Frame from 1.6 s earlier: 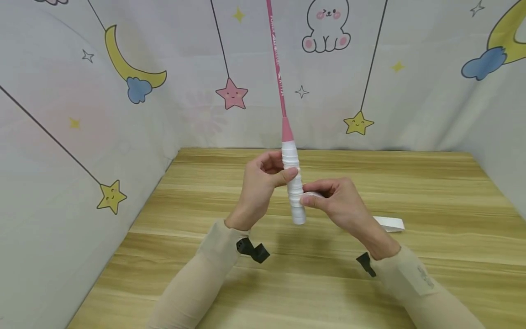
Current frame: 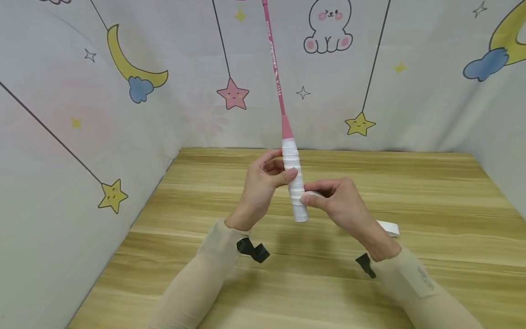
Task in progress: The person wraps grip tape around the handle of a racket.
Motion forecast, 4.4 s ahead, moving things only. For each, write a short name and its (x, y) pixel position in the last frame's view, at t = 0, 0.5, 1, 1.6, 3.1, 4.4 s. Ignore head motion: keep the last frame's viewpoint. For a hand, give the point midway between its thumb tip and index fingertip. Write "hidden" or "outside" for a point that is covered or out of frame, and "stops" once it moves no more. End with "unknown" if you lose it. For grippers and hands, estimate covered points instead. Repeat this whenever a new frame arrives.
white grip tape: (316, 194) (317, 193) (333, 219) (332, 221) (337, 222) (344, 230)

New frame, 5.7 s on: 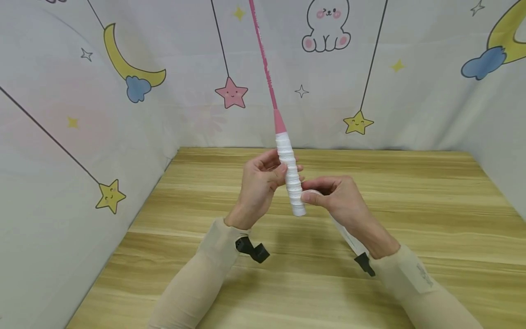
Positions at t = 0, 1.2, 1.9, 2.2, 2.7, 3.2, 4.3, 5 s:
white grip tape: (346, 235) (344, 238) (337, 240) (337, 240) (332, 246) (333, 246) (329, 244) (333, 240)
left hand: (285, 156) (286, 160) (285, 157) (285, 158) (282, 158) (284, 157) (296, 164) (285, 159)
right hand: (295, 191) (294, 197) (293, 199) (293, 201) (295, 202) (298, 201) (291, 199) (295, 197)

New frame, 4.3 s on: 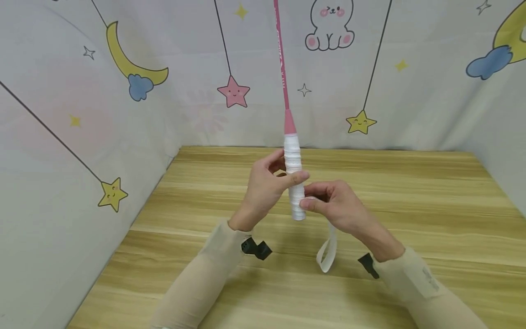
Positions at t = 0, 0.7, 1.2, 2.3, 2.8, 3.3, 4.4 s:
pink badminton racket: (290, 129) (283, 127) (282, 125) (278, 125) (272, 125) (275, 123) (276, 120)
white grip tape: (331, 244) (335, 240) (332, 237) (332, 236) (330, 234) (329, 235) (328, 229)
left hand: (298, 163) (288, 159) (287, 156) (287, 156) (282, 153) stops

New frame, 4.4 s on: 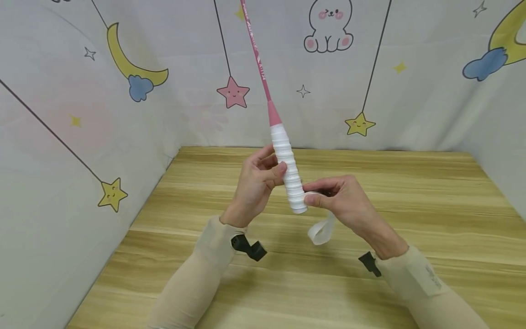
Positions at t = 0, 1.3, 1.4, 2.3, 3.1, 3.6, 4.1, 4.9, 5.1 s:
pink badminton racket: (275, 121) (270, 122) (271, 121) (272, 122) (273, 119) (268, 119) (267, 118) (262, 120) (262, 120)
white grip tape: (326, 228) (324, 224) (323, 225) (325, 229) (326, 227) (328, 221) (328, 219) (329, 218) (330, 214)

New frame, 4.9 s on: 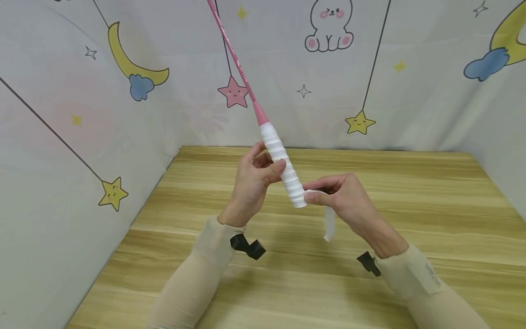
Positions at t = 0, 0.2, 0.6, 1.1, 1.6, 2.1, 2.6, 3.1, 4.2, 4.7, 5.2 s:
white grip tape: (330, 218) (330, 214) (329, 218) (331, 213) (328, 212) (330, 210) (327, 212) (324, 213) (321, 195) (323, 189) (324, 189)
left hand: (279, 151) (278, 150) (277, 149) (280, 149) (278, 144) (277, 150) (278, 146) (277, 148) (284, 161) stops

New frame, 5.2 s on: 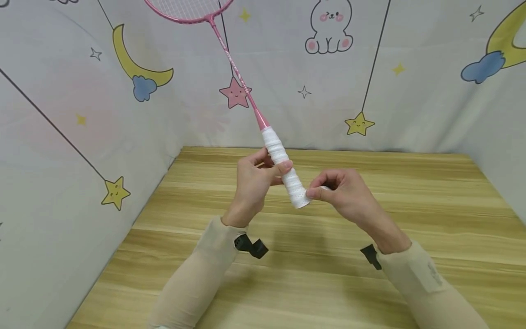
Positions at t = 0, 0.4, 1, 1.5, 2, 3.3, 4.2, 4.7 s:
pink badminton racket: (264, 125) (266, 122) (280, 116) (269, 112) (271, 110) (270, 119) (260, 127) (256, 137)
white grip tape: (324, 188) (309, 199) (299, 199) (302, 196) (306, 197) (325, 194) (325, 186) (329, 180)
left hand: (284, 159) (282, 153) (288, 152) (282, 147) (282, 150) (285, 156) (281, 152) (279, 151)
right hand: (303, 194) (298, 194) (291, 194) (296, 193) (301, 195) (303, 203) (304, 192) (313, 182)

